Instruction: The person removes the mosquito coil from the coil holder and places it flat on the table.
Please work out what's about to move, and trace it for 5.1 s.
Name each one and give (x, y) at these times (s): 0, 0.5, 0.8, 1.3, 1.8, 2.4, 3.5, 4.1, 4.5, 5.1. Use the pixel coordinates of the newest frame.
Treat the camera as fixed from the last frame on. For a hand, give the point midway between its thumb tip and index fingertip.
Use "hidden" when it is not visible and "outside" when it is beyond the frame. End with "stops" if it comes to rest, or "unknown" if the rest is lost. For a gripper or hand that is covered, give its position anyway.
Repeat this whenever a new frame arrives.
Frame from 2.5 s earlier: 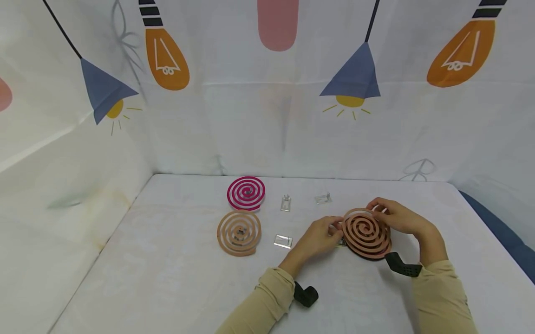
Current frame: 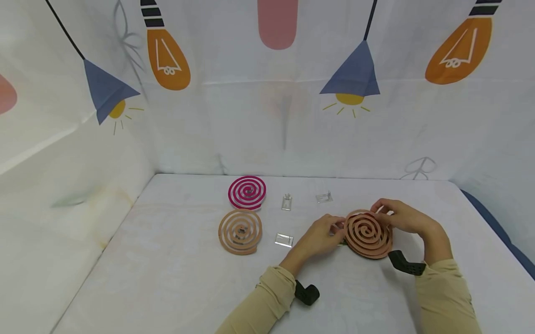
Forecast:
left hand: (349, 228) (349, 229) (349, 229) (348, 229) (349, 229) (348, 227) (325, 216) (309, 211) (302, 209) (290, 209)
right hand: (376, 216) (377, 218) (377, 219) (376, 219) (376, 215) (375, 207) (352, 204) (345, 204) (337, 204) (320, 209)

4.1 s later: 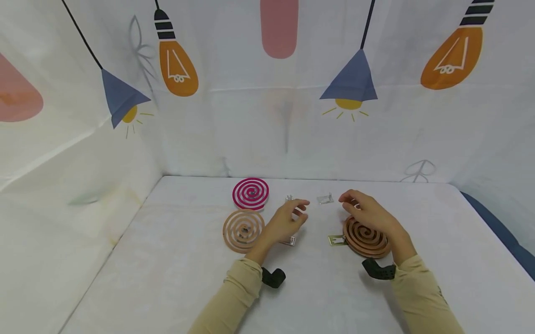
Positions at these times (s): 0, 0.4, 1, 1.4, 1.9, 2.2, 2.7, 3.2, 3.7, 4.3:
left hand: (310, 211) (303, 208) (291, 208) (281, 209) (269, 209) (262, 208) (246, 209) (237, 213) (235, 215) (233, 218)
right hand: (344, 204) (337, 204) (320, 209) (309, 213) (297, 219) (290, 222) (280, 226) (270, 228) (266, 229) (265, 231)

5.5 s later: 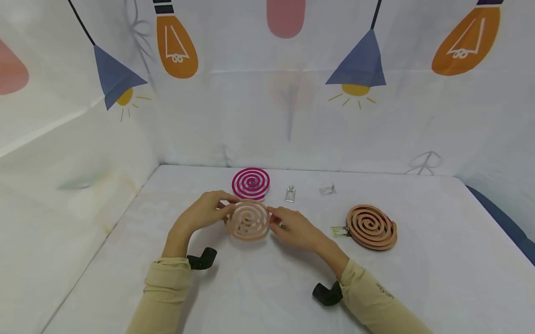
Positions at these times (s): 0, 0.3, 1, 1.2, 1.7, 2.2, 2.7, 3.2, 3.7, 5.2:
light tan spiral mosquito coil: (248, 220) (251, 220) (262, 218) (269, 216) (280, 212) (290, 212) (299, 212) (307, 213) (310, 213) (325, 211)
left hand: (237, 207) (240, 207) (251, 205) (257, 204) (269, 200) (278, 199) (286, 201) (293, 202) (297, 203) (310, 202)
right hand: (268, 219) (271, 217) (280, 214) (286, 210) (297, 206) (308, 204) (317, 206) (322, 204) (327, 204) (340, 199)

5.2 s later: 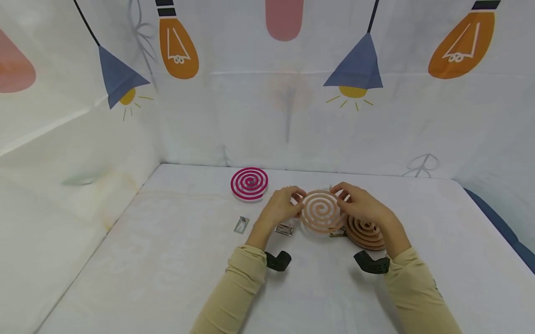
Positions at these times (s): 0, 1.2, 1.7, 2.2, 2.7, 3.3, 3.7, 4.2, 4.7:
light tan spiral mosquito coil: (322, 211) (340, 211) (346, 212) (356, 213) (362, 215) (367, 219) (368, 221) stops
left hand: (307, 202) (325, 203) (331, 204) (339, 205) (345, 206) (352, 210) (354, 212) (354, 215) (353, 216)
right hand: (337, 199) (355, 197) (361, 197) (368, 197) (375, 198) (378, 201) (380, 203) (380, 206) (378, 207)

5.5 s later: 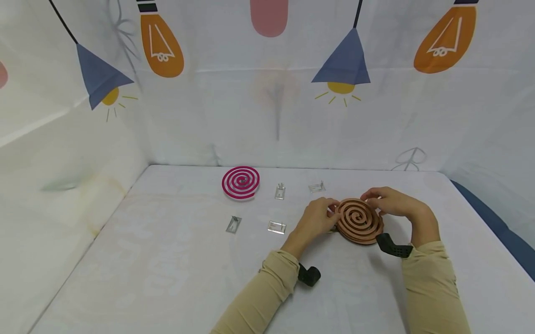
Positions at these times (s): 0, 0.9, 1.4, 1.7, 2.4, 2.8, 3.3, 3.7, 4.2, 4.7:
left hand: (343, 212) (344, 211) (343, 212) (343, 212) (342, 208) (337, 205) (332, 201) (320, 195) (308, 189) (296, 185)
right hand: (367, 202) (368, 203) (369, 203) (368, 203) (364, 195) (357, 192) (350, 189) (342, 188) (334, 188) (325, 189)

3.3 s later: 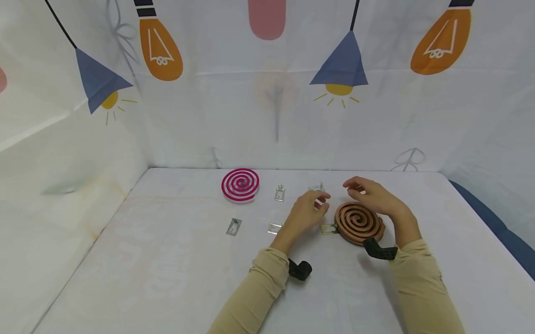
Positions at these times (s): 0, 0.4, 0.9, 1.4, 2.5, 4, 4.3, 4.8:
left hand: (331, 202) (319, 196) (308, 191) (295, 186) (259, 177) (230, 173) (227, 173) (221, 174)
right hand: (350, 190) (342, 189) (333, 189) (324, 190) (304, 192) (276, 191) (272, 190) (262, 185)

